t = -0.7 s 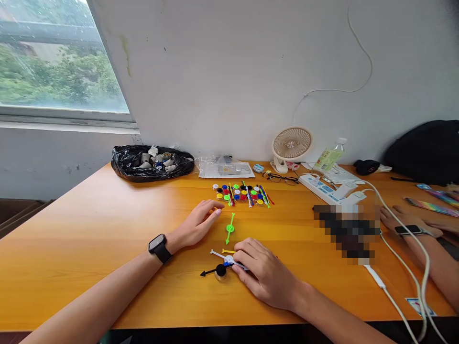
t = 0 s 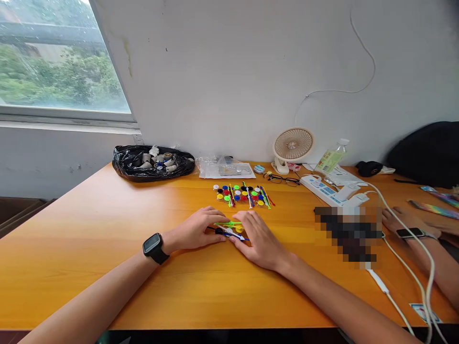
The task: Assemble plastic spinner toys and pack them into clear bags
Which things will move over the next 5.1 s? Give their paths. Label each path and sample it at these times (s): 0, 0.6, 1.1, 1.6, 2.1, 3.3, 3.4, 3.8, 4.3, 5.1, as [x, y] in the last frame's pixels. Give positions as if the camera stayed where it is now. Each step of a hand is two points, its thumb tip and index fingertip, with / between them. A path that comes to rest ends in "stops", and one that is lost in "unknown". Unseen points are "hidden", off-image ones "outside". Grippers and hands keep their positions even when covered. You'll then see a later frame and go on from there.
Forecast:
small clear plastic bag: [208, 166] [208, 166] [207, 165] [206, 165] [218, 159] [218, 185] [217, 185] [228, 185] [219, 184] [229, 168]
left hand: [229, 240]/[235, 225] [216, 202]/[218, 192] [228, 166]/[227, 157] [223, 162]/[224, 155] [219, 139]/[223, 135] [233, 154]/[232, 141] [227, 154]/[232, 141] [227, 183]/[248, 173] [222, 189]/[237, 184] [224, 182]/[228, 144]
right hand: [234, 237]/[231, 222] [238, 198]/[237, 197] [253, 166]/[250, 166] [261, 170]/[257, 167] [268, 165]/[265, 164] [234, 176]/[231, 179] [234, 171]/[231, 175] [239, 165]/[237, 164] [235, 183]/[233, 188] [230, 157]/[226, 164]

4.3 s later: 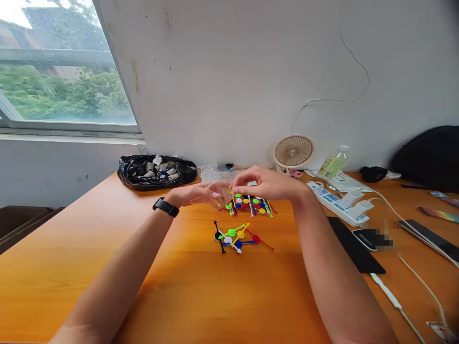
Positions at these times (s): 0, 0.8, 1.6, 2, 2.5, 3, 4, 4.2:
green plastic arrow spinner: [232, 232] [232, 232] [231, 232] [232, 222] [241, 173] [224, 183] [192, 201] [191, 200]
yellow plastic arrow spinner: [241, 234] [241, 234] [241, 234] [241, 234] [241, 234] [241, 234] [237, 227] [232, 215]
small clear plastic bag: [219, 194] [229, 176] [207, 180] [206, 179] [216, 184] [224, 187] [211, 192] [207, 189]
left hand: [222, 199]/[237, 192] [224, 190]/[228, 154] [206, 197]/[214, 173] [205, 198]/[216, 173] [214, 204]/[224, 177] [221, 205]/[235, 188] [213, 204]/[224, 190] [211, 201]/[222, 187]
right hand: [235, 192]/[233, 197] [229, 166]/[226, 173] [242, 235]/[239, 228] [241, 225]/[240, 220] [245, 170]/[249, 173] [241, 175]/[240, 177] [247, 229]/[244, 220] [239, 211]/[238, 208]

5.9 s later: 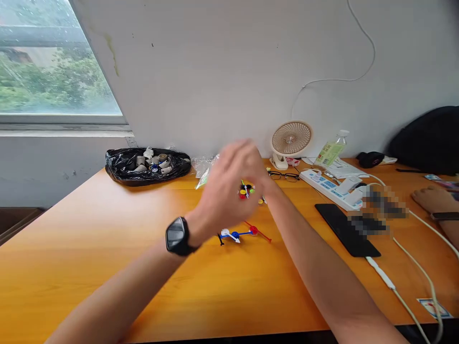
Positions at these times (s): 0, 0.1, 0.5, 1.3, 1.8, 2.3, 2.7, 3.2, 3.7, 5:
green plastic arrow spinner: [204, 179] [209, 177] [215, 177] [225, 199] [234, 188] [220, 192] [225, 189] [215, 197] [229, 186] [193, 201]
yellow plastic arrow spinner: hidden [223, 169] [227, 166] [228, 176] [225, 183] [213, 185] [216, 182] [219, 188] [223, 187] [186, 205]
small clear plastic bag: [206, 173] [214, 168] [219, 171] [237, 181] [231, 181] [223, 179] [222, 180] [216, 183] [226, 177] [190, 185]
left hand: [263, 187]/[267, 151] [314, 249]/[333, 211] [302, 244]/[287, 246] [247, 197]/[248, 183] [227, 164]/[226, 160] [223, 153]/[221, 158] [216, 155]/[215, 148] [218, 157]/[217, 148] [202, 137]/[202, 127] [199, 190]/[199, 191]
right hand: [224, 151]/[226, 157] [226, 149]/[229, 155] [227, 151]/[230, 156] [244, 154]/[246, 158] [235, 160]/[233, 158] [226, 170]/[222, 162] [231, 169]/[230, 173] [224, 169]/[225, 174] [231, 162]/[231, 166] [226, 213]/[215, 215]

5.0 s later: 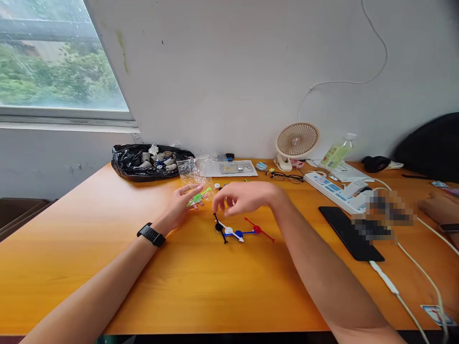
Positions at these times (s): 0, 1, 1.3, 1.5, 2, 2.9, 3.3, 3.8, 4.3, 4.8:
green plastic arrow spinner: [197, 199] [194, 203] [200, 205] [217, 207] [217, 211] [200, 202] [197, 203] [204, 209] [213, 216] [221, 206]
yellow plastic arrow spinner: [191, 203] [201, 204] [204, 205] [206, 205] [209, 209] hidden hidden hidden hidden hidden
black plastic arrow spinner: [219, 226] [214, 227] [209, 184] [227, 158] [220, 184] [195, 192] [193, 193] [212, 205] [213, 210] [221, 200]
white plastic arrow spinner: [229, 230] [229, 230] [229, 230] [229, 230] [229, 230] [229, 230] [224, 226] [227, 155] [225, 198] [224, 198]
small clear plastic bag: [195, 183] [193, 188] [199, 188] [209, 195] [214, 197] [195, 187] [195, 186] [211, 196] [215, 198] [215, 189]
left hand: [204, 189]/[203, 190] [200, 184]/[199, 187] [209, 196]/[204, 186] [220, 211]/[217, 191] [225, 217]/[221, 195] [207, 192]/[200, 185] [208, 193]/[201, 185] [221, 208]/[218, 194] [222, 205]/[220, 195] [225, 212]/[224, 196]
right hand: [231, 212]/[219, 214] [214, 234]/[214, 230] [205, 185]/[210, 181] [225, 148]/[230, 152] [215, 169]/[218, 176] [216, 212]/[216, 208] [214, 224]/[207, 220] [232, 141]/[229, 143] [220, 176]/[218, 182] [217, 167]/[215, 168]

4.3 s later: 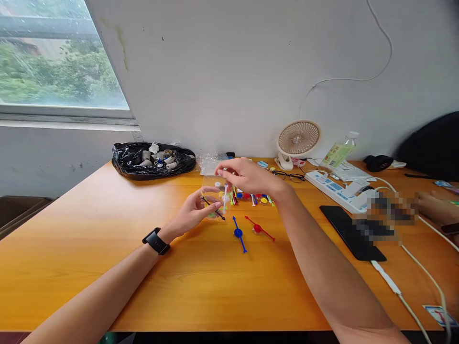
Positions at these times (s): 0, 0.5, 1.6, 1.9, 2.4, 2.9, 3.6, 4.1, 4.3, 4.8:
green plastic arrow spinner: [213, 214] [221, 205] hidden hidden hidden hidden hidden hidden hidden hidden
yellow plastic arrow spinner: hidden hidden hidden [201, 195] [209, 203] [207, 200] [206, 203] [206, 205] [209, 209] [208, 210]
black plastic arrow spinner: [214, 208] [221, 198] [204, 192] [206, 194] [215, 204] [213, 201] [205, 201] [212, 207] stops
white plastic arrow spinner: [225, 196] [224, 196] [205, 191] [210, 195] [220, 204] hidden hidden hidden [220, 212] [219, 213]
blue plastic arrow spinner: [238, 233] [238, 233] [228, 228] [216, 187] [229, 156] [224, 194] [208, 199] [211, 201] [215, 204] [214, 204]
red plastic arrow spinner: [257, 228] [257, 228] [257, 228] [257, 228] [257, 228] [257, 228] [257, 228] [243, 191] [239, 156] [228, 166]
small clear plastic bag: [215, 196] [216, 187] [198, 180] [201, 182] [214, 192] [217, 193] [212, 198] [213, 195] [217, 198] [216, 199]
left hand: [222, 204]/[221, 193] [225, 210]/[224, 195] [210, 193]/[209, 191] [214, 197]/[213, 195] [222, 207]/[221, 204] [219, 204]/[218, 201] [219, 203]/[216, 197] [221, 207]/[219, 199] [224, 212]/[223, 204] [225, 213]/[223, 204]
right hand: [220, 174]/[218, 180] [217, 165]/[216, 166] [236, 233]/[225, 228] [216, 196]/[210, 190] [218, 160]/[229, 156] [225, 168]/[227, 166] [247, 214]/[249, 208] [240, 181]/[238, 178] [242, 141]/[243, 140] [227, 155]/[228, 157]

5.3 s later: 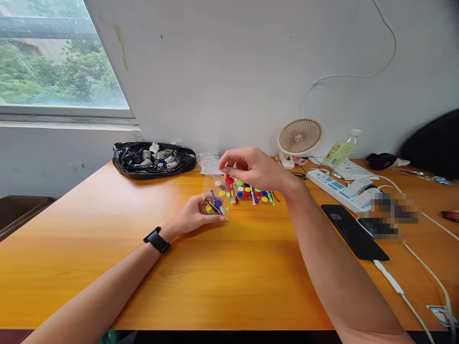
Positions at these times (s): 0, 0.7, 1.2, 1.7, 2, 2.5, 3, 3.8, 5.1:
green plastic arrow spinner: hidden hidden hidden hidden hidden [228, 262] [228, 259] [228, 250] [229, 252]
yellow plastic arrow spinner: [209, 208] [208, 207] [208, 205] [213, 213] [216, 226] [223, 250] [223, 248] [223, 239] [223, 241]
black plastic arrow spinner: [214, 208] [213, 205] [213, 203] [217, 211] [232, 237] [231, 251] [231, 250] [231, 240] [231, 241]
white plastic arrow spinner: [219, 212] [219, 210] [221, 214] [223, 218] [228, 231] [238, 256] [239, 255] [238, 245] [236, 246]
blue plastic arrow spinner: [218, 204] [219, 202] [218, 200] [222, 210] [225, 222] [231, 245] [232, 241] [232, 232] [230, 235]
red plastic arrow spinner: [229, 180] [226, 177] [225, 190] [231, 206] [240, 222] [240, 240] [242, 238] [242, 231] [242, 232]
small clear plastic bag: [217, 198] [216, 197] [216, 195] [220, 202] [228, 216] [231, 243] [232, 241] [232, 232] [233, 233]
left hand: [227, 218]/[224, 204] [227, 215]/[224, 205] [227, 214]/[224, 204] [232, 223]/[230, 213] [239, 226]/[239, 225] [226, 202]/[224, 213] [227, 211]/[225, 207] [226, 207]/[223, 198] [225, 208]/[227, 205]
right hand: [224, 170]/[223, 175] [223, 168]/[221, 171] [256, 216]/[242, 220] unknown

